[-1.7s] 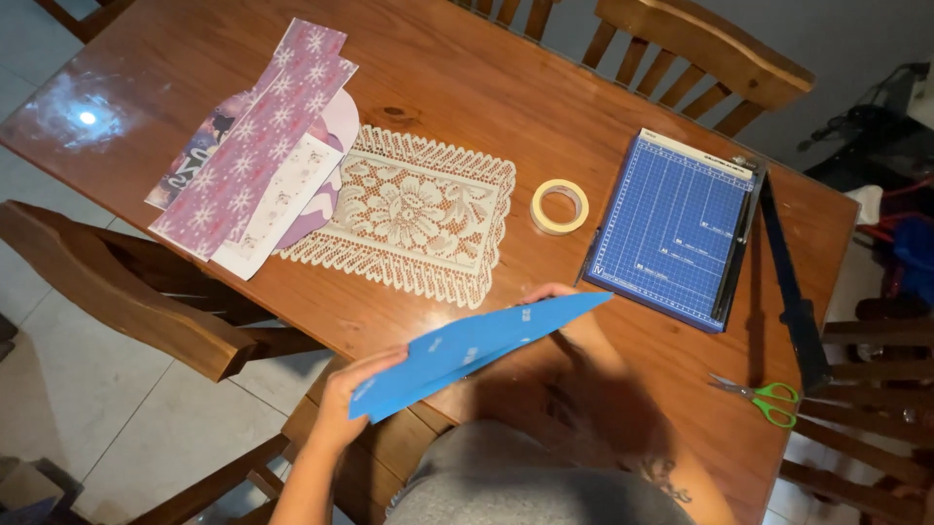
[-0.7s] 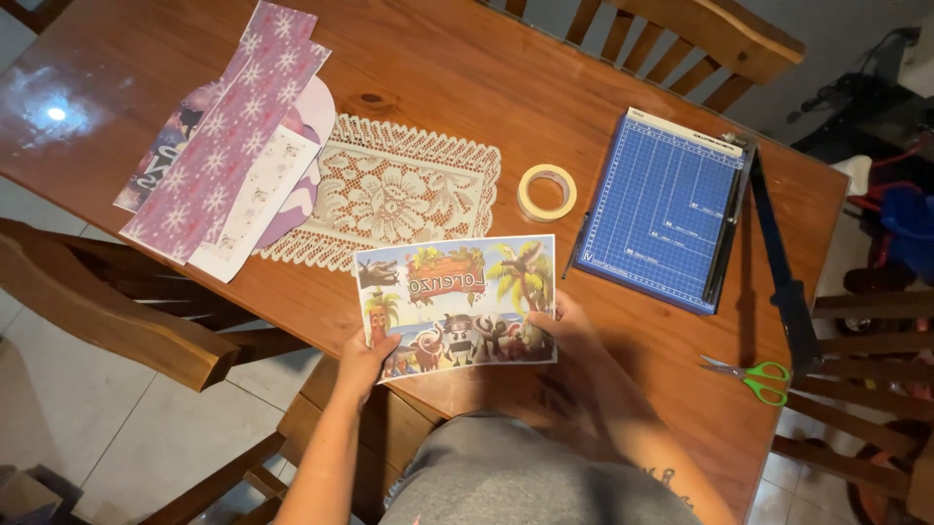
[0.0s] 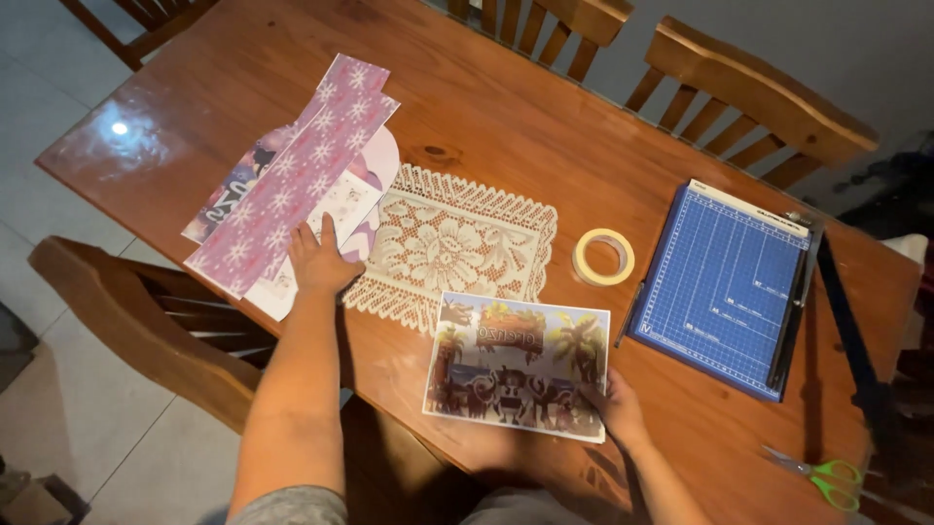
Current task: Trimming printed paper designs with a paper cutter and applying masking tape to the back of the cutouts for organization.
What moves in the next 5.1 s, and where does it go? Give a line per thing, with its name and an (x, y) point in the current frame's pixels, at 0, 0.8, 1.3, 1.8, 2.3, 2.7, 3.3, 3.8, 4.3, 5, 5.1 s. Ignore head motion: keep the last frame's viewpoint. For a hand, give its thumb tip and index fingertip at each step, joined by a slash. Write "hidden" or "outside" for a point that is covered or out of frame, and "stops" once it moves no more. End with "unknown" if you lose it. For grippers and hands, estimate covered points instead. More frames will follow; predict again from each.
white sheet with small pattern: (336, 216) (320, 218) (323, 192) (329, 197) (390, 249) (518, 376) (518, 395) (533, 386) (511, 385) (463, 348) (454, 344)
purple astronaut cutout: (360, 236) (330, 224) (354, 234) (385, 246) (421, 260) (540, 447) (533, 473) (539, 473) (522, 477) (531, 385) (521, 385)
dark purple arch-shaped print: (233, 190) (233, 190) (233, 190) (233, 190) (435, 168) (538, 300) (538, 315) (550, 307) (555, 316) (600, 359) (599, 359)
left hand: (363, 266)/(324, 214) (315, 253)/(295, 225) (314, 244)/(293, 219) (311, 251)/(306, 240) (364, 297)/(370, 270) (484, 428)/(508, 413) (476, 455)/(508, 431) (486, 463)/(510, 446) (426, 489)/(456, 465) (466, 416)/(498, 414) (439, 416)/(484, 390)
right hand: (580, 386)/(586, 369) (580, 390)/(589, 369) (580, 392)/(588, 376) (581, 390)/(589, 375) (578, 383)/(587, 371) (599, 379)/(598, 384) (591, 376)/(587, 369) (621, 358)/(613, 351) (614, 377)/(608, 371) (603, 388)/(602, 377) (602, 387)/(601, 375)

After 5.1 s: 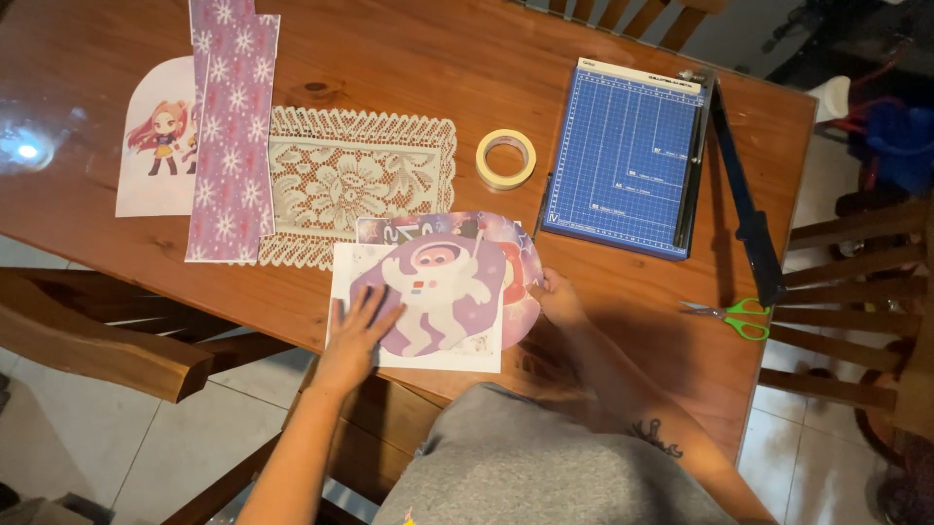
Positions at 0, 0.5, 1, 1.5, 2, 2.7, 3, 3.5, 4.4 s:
white sheet with small pattern: (355, 268) (364, 270) (467, 343) (483, 335) hidden hidden hidden (347, 248) (349, 262)
purple astronaut cutout: (435, 295) (435, 293) (440, 287) (441, 280) (438, 289) (457, 290) (458, 295) (455, 267) (450, 290)
dark purple arch-shaped print: (514, 255) (472, 229) (461, 218) (461, 214) (460, 266) (464, 282) (460, 284) (442, 184) (436, 220)
left hand: (370, 343)/(404, 308) (387, 324)/(341, 297) (400, 320)/(354, 299) (405, 321)/(359, 301) (379, 304)/(366, 286) (389, 309)/(394, 295) (392, 310)/(393, 293) (384, 294)/(362, 269) (359, 300)/(361, 297)
right hand: (527, 283)/(527, 273) (509, 288)/(536, 265) (491, 279)/(512, 263) (495, 283)/(513, 269) (524, 274)/(530, 260) (530, 282)/(538, 259) (521, 280)/(530, 256) (511, 270)/(524, 251) (530, 278)/(534, 281)

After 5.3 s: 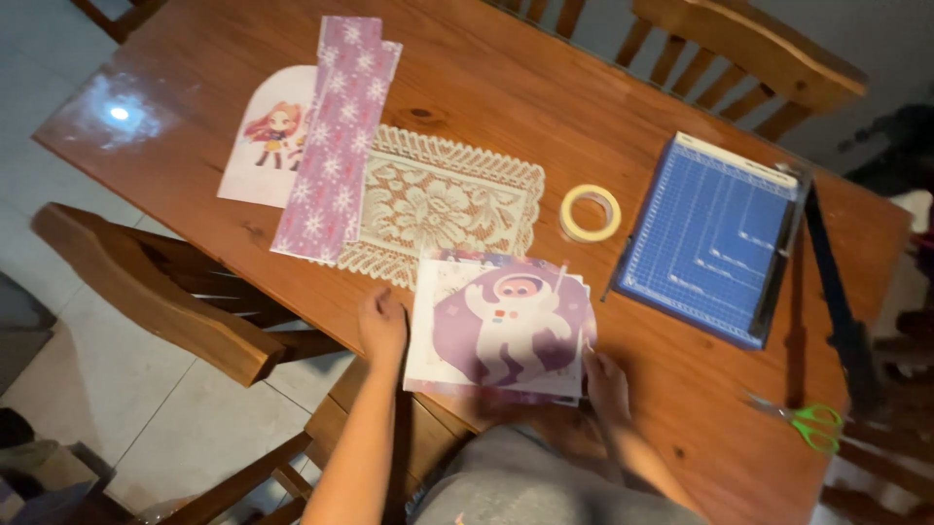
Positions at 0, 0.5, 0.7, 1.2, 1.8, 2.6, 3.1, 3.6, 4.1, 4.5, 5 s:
white sheet with small pattern: (432, 314) (420, 307) (414, 279) (415, 280) (417, 282) (448, 309) hidden hidden hidden hidden hidden
purple astronaut cutout: (511, 322) (505, 313) (503, 303) (504, 307) (501, 305) (535, 330) (535, 330) hidden hidden hidden hidden
pale arch cutout with cartoon girls: (271, 137) (271, 137) (271, 137) (280, 133) (283, 146) (299, 91) (488, 299) (515, 321) (511, 323) (517, 323) (530, 318)
pink snowflake paper strips: (337, 141) (337, 141) (337, 141) (337, 141) (337, 141) (337, 141) (337, 141) (337, 141) (337, 141) (337, 141) (394, 160)
left hand: (393, 303)/(386, 291) (271, 191)/(226, 207) (270, 185)/(213, 188) (270, 192)/(217, 187) (280, 206)/(211, 203) (232, 151)/(248, 122) (388, 259)/(367, 252) (417, 253)/(417, 254) (410, 289)/(408, 287) (399, 240)/(357, 239) (398, 223)/(368, 220)
right hand: (584, 348)/(582, 368) (593, 349)/(591, 376) (591, 350)/(590, 374) (591, 354)/(587, 376) (587, 351)/(584, 374) (590, 349)/(601, 350) (584, 322)/(619, 247) (575, 321)/(592, 306) (570, 326)/(588, 309) (579, 329)/(608, 307) (594, 357)/(609, 340)

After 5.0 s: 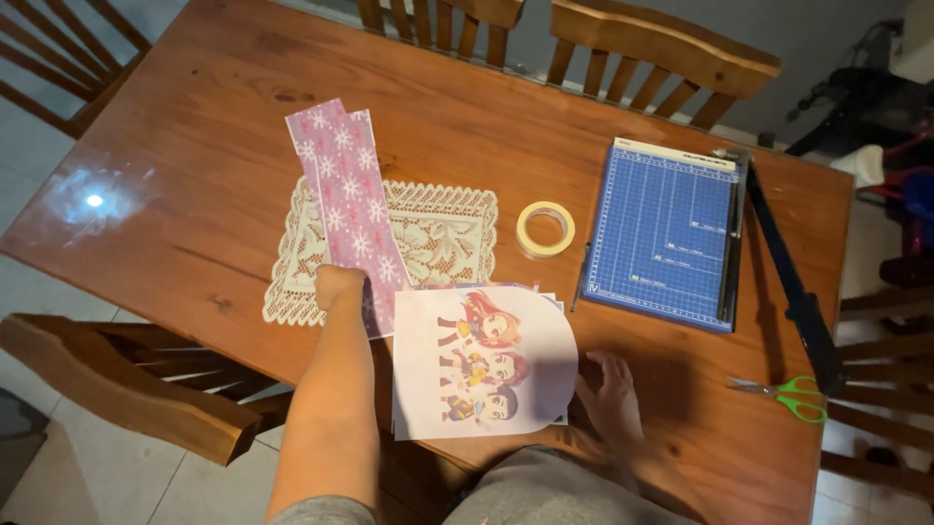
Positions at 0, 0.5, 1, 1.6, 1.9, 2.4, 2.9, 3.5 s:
pink snowflake paper strips: (350, 216) (348, 207) (348, 205) (354, 217) (508, 469) (501, 379) (495, 385) (495, 385)
paper cutter's black blade arm: (792, 280) (792, 280) (792, 280) (792, 280) (792, 280) (792, 280) (783, 267) (713, 283)
left hand: (365, 275)/(335, 277) (353, 265)/(320, 260) (355, 260)/(320, 256) (285, 235)/(299, 227) (389, 450)/(412, 424) (415, 345)/(428, 332) (623, 335)/(641, 292) (663, 338)/(677, 286)
right hand: (577, 378)/(590, 357) (584, 391)/(594, 372) (588, 402)/(600, 383) (552, 362)/(562, 333) (610, 329)/(544, 306) (611, 405)/(630, 366) (794, 320)/(814, 333) (709, 362)/(730, 363)

